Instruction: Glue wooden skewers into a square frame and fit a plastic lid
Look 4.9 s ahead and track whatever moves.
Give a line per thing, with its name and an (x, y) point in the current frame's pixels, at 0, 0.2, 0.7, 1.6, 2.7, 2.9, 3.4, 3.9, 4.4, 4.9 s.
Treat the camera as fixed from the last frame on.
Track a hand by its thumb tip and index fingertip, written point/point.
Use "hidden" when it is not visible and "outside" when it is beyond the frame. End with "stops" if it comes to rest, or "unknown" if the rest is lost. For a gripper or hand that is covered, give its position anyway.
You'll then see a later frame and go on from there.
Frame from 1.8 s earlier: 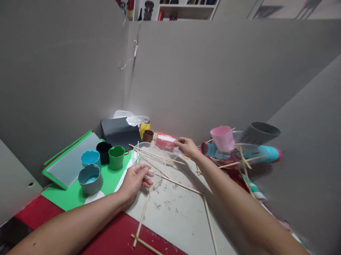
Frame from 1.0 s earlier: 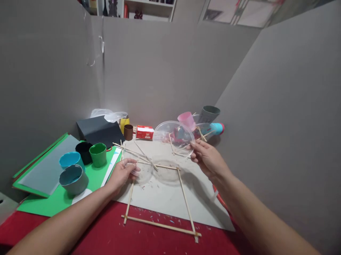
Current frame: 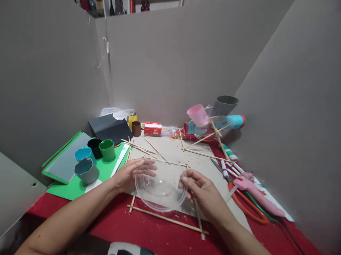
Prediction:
clear round plastic lid: (160, 186) (158, 190) (160, 194) (162, 194) (161, 193) (163, 198) (163, 194) (165, 188) stops
left hand: (146, 161)/(153, 163) (154, 174)/(159, 174) (158, 180)/(162, 175) (164, 188)/(171, 176) (155, 173)/(158, 175) (158, 177)/(159, 178) (158, 183)/(156, 184) (158, 187)/(156, 196) (157, 187)/(156, 197) (158, 184)/(160, 196)
right hand: (180, 176)/(181, 180) (177, 178)/(176, 180) (168, 183)/(167, 186) (168, 182)/(166, 181) (176, 170)/(175, 164) (167, 179)/(163, 178) (167, 179)/(160, 178) (165, 193)/(156, 179) (165, 196)/(154, 179) (164, 193)/(154, 178)

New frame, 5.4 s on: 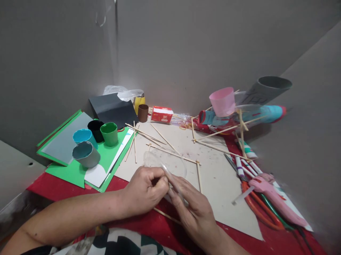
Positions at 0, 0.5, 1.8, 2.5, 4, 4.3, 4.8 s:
clear round plastic lid: (172, 184) (172, 189) (166, 170) (169, 167) (169, 195) (166, 197) (165, 197)
left hand: (166, 181)/(161, 193) (168, 178)/(163, 191) (168, 172)/(169, 168) (173, 177)/(172, 173) (163, 168)/(171, 164) (167, 175)/(172, 173) (166, 176)/(171, 175)
right hand: (171, 193)/(163, 175) (176, 184)/(167, 171) (174, 177)/(175, 176) (176, 176)/(177, 183) (178, 176)/(181, 185) (172, 178)/(179, 188) (173, 174)/(180, 186)

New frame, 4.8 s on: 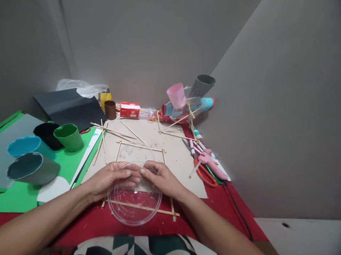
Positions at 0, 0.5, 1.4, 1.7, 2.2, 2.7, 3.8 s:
pink hot glue gun: (209, 161) (209, 160) (207, 160) (221, 153) (206, 156) (193, 149) (168, 141)
right hand: (140, 170)/(148, 179) (212, 164)/(213, 162) (209, 169)/(212, 161) (226, 164)/(221, 162) (209, 168)/(209, 167) (193, 154)/(190, 154) (169, 142)/(165, 143)

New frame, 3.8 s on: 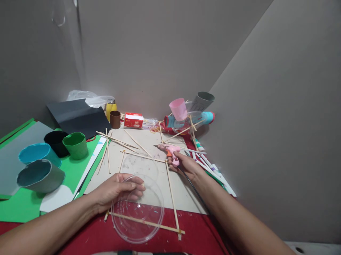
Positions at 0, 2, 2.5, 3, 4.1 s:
clear round plastic lid: (137, 208) (138, 204) (137, 196) (137, 192) (134, 202)
pink hot glue gun: (172, 152) (173, 159) stops
orange and green scissors: hidden (246, 207) (186, 191) (172, 181) (170, 184)
left hand: (138, 186)/(142, 184) (138, 180)/(140, 177) (133, 174)/(137, 168) (133, 171)/(135, 164) (128, 174)/(127, 162)
right hand: (172, 153)/(168, 154) (242, 218)/(236, 210) (187, 201)/(185, 192) (174, 192)/(179, 184) (172, 195)/(177, 191)

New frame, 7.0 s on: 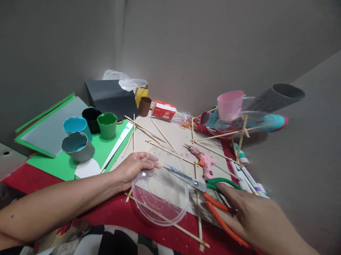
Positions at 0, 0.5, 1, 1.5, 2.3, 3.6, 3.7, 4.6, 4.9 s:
left hand: (160, 168)/(158, 161) (161, 170)/(159, 165) (160, 173)/(162, 166) (158, 170)/(161, 163) (160, 171)/(159, 164) (162, 171)/(164, 164) stops
right hand: (210, 201)/(215, 195) (210, 202)/(217, 200) (208, 207)/(216, 206) (205, 208)/(210, 208) (202, 203)/(209, 199) (204, 207)/(205, 203) (207, 205)/(209, 199) (206, 205)/(215, 206) (205, 204)/(208, 200)

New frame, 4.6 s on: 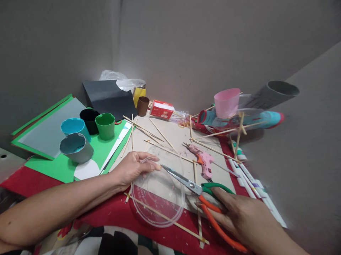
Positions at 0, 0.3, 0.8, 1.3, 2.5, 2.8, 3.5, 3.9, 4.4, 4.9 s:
clear round plastic lid: (158, 193) (160, 193) (159, 191) (158, 193) (159, 190) (160, 184) (160, 196) (163, 202) (163, 200) (165, 214)
orange and green scissors: (200, 191) (200, 190) (202, 188) (200, 190) (247, 203) (258, 205) (259, 206) (264, 206) stops
left hand: (161, 169)/(161, 162) (159, 168)/(162, 162) (157, 168)/(160, 161) (160, 171)/(160, 163) (159, 168)/(160, 162) (158, 165)/(157, 156) (164, 171)/(161, 163) (166, 169)/(159, 171) (163, 177)/(159, 179) (158, 183)/(163, 180)
right hand: (205, 203)/(213, 203) (204, 202)/(207, 198) (206, 201)/(213, 196) (203, 204)/(214, 201) unknown

